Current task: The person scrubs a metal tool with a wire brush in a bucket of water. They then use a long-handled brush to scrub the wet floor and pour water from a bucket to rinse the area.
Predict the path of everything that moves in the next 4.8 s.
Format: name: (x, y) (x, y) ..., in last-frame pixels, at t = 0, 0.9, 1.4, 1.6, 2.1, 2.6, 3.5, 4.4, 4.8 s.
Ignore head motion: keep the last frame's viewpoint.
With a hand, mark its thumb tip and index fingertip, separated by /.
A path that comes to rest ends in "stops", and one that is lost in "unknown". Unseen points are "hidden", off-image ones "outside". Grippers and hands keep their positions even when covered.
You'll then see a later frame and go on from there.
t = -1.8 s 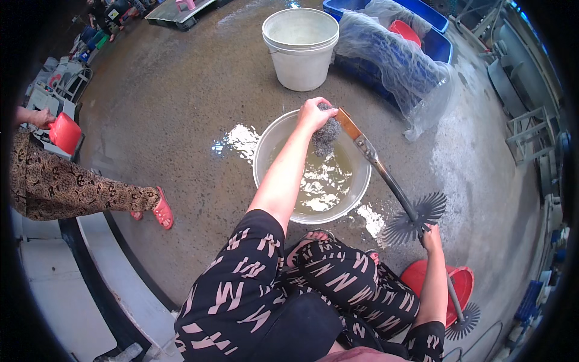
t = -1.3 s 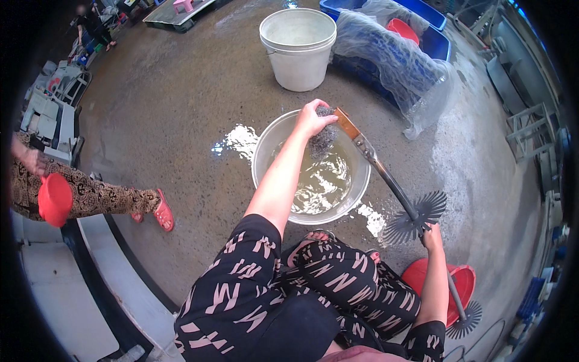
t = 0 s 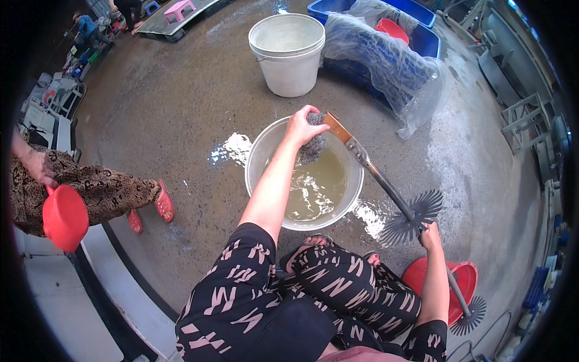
steel wool scrubber: (312, 144) (310, 141) (309, 142) (308, 142) (308, 142) (307, 141) (306, 140) (304, 164) (322, 145)
left hand: (326, 128)/(314, 114) (326, 124)/(315, 112) (327, 122)/(315, 114) (326, 123)/(314, 113) (326, 123)/(314, 113) (326, 125)/(313, 113) (325, 123)/(313, 112) (315, 158)/(315, 143) (325, 133)/(322, 123)

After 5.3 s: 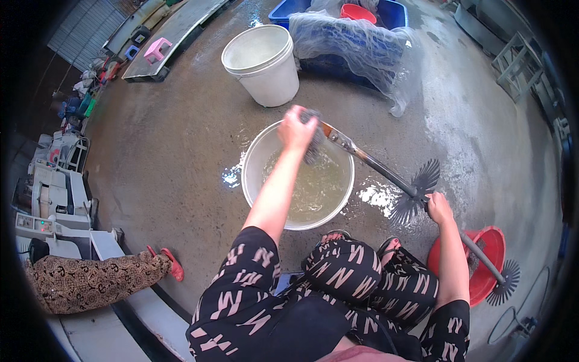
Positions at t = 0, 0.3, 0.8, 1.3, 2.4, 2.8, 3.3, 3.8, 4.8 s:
steel wool scrubber: (313, 138) (305, 124) (295, 139) (297, 190) (303, 126) (319, 141) (288, 127) (292, 136) (300, 152)
long metal shaft tool with spiked discs: (414, 193) (412, 191) (413, 192) (417, 200) (416, 203) (414, 204) (411, 202) (414, 204) (420, 205)
left hand: (315, 120)/(305, 114) (310, 114)/(300, 106) (295, 137)/(289, 126) (303, 191)/(303, 179) (310, 130)/(304, 118) (318, 136)/(313, 124) (289, 121)/(280, 110) (299, 185)/(290, 167) (302, 133)/(301, 128)
right hand: (428, 194)/(430, 200) (425, 192)/(427, 200) (420, 208)/(427, 200) (423, 214)/(428, 207) (423, 217)/(428, 209) (423, 216)/(427, 208) (422, 214)/(426, 208) (424, 217)/(428, 210) (430, 218)/(432, 213)

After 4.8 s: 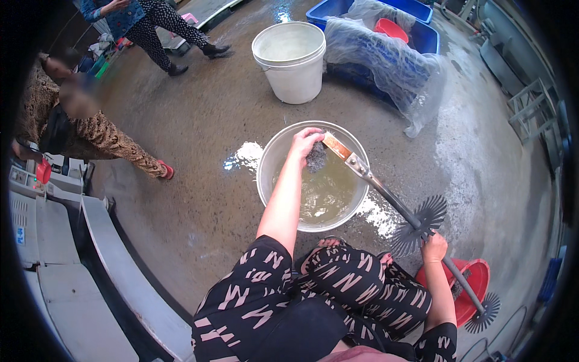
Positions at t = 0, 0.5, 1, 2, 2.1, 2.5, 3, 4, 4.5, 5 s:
steel wool scrubber: (316, 155) (318, 152) (319, 151) (318, 151) (318, 151) (320, 149) (315, 153) (339, 141) (347, 147) (343, 147)
left hand: (321, 136)/(321, 131) (323, 133)/(322, 129) (323, 133)/(322, 128) (322, 131)/(322, 128) (323, 131)/(322, 128) (324, 131)/(323, 128) (318, 136)/(319, 133) (344, 141)/(338, 131) (348, 149)/(346, 138) (344, 146)/(342, 134)

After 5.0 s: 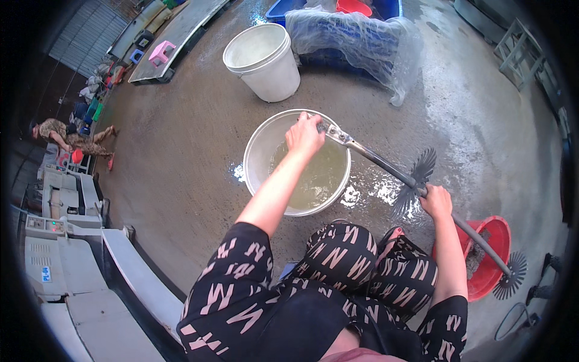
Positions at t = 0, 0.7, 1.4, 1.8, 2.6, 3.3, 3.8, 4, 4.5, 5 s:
steel wool scrubber: (319, 127) (318, 123) (317, 124) (321, 119) (302, 153) (300, 111) (312, 119) (317, 123) (320, 117) (316, 122)
left hand: (320, 126)/(316, 115) (323, 127)/(320, 117) (319, 126)/(320, 117) (322, 123)/(320, 113) (304, 154)/(305, 147) (314, 117)/(303, 108) (315, 121)/(307, 111) (316, 123)/(308, 112) (325, 122)/(317, 111) (322, 125)/(317, 115)

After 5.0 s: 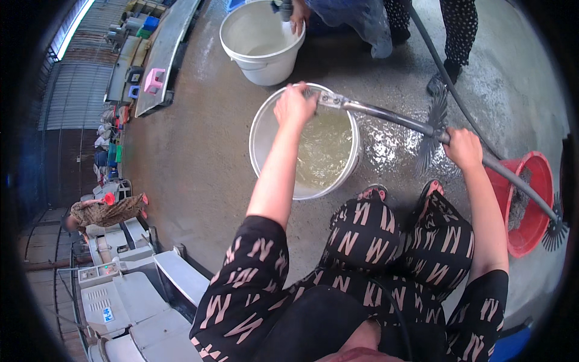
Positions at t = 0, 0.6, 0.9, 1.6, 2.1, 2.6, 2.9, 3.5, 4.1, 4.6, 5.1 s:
steel wool scrubber: (309, 94) (311, 97) (313, 94) (298, 86) (289, 85) (310, 121) (316, 140) (337, 123) (363, 102) (350, 102) (343, 106)
left hand: (317, 95)/(308, 87) (319, 95)/(308, 84) (319, 94)/(311, 84) (310, 91)/(299, 84) (304, 90)/(294, 83) (314, 125)/(305, 117) (328, 137)/(325, 126) (395, 128)/(397, 116) (378, 111)/(372, 99) (353, 104)/(346, 95) (382, 124)/(380, 111)

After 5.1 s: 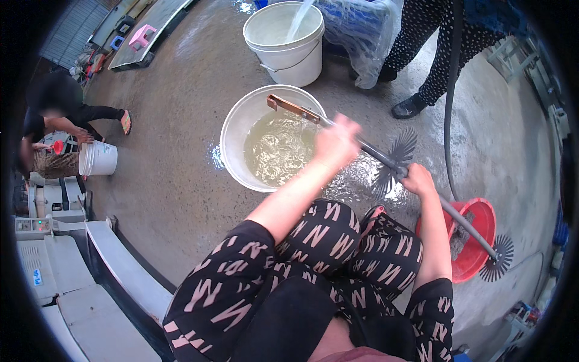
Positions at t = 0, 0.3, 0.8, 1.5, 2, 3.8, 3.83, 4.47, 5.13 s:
steel wool scrubber: (323, 117) (318, 118) (332, 122) (352, 128) (371, 144) (323, 99) (320, 99) (274, 151) (269, 131)
left hand: (353, 142)/(354, 131) (329, 128)/(327, 118) (362, 143)/(364, 132) (354, 136)/(355, 124) (362, 146)/(367, 134) (318, 107)/(313, 98) (317, 106)/(311, 98) (279, 143)/(276, 137) (278, 119)/(269, 115)
right hand: (400, 180)/(403, 175) (403, 178)/(406, 174) (403, 173)/(409, 169) (403, 172)/(406, 168) (401, 172)/(405, 166) (403, 172)/(407, 164) (402, 172)/(406, 165) (405, 174)/(411, 164) (403, 171)/(406, 165)

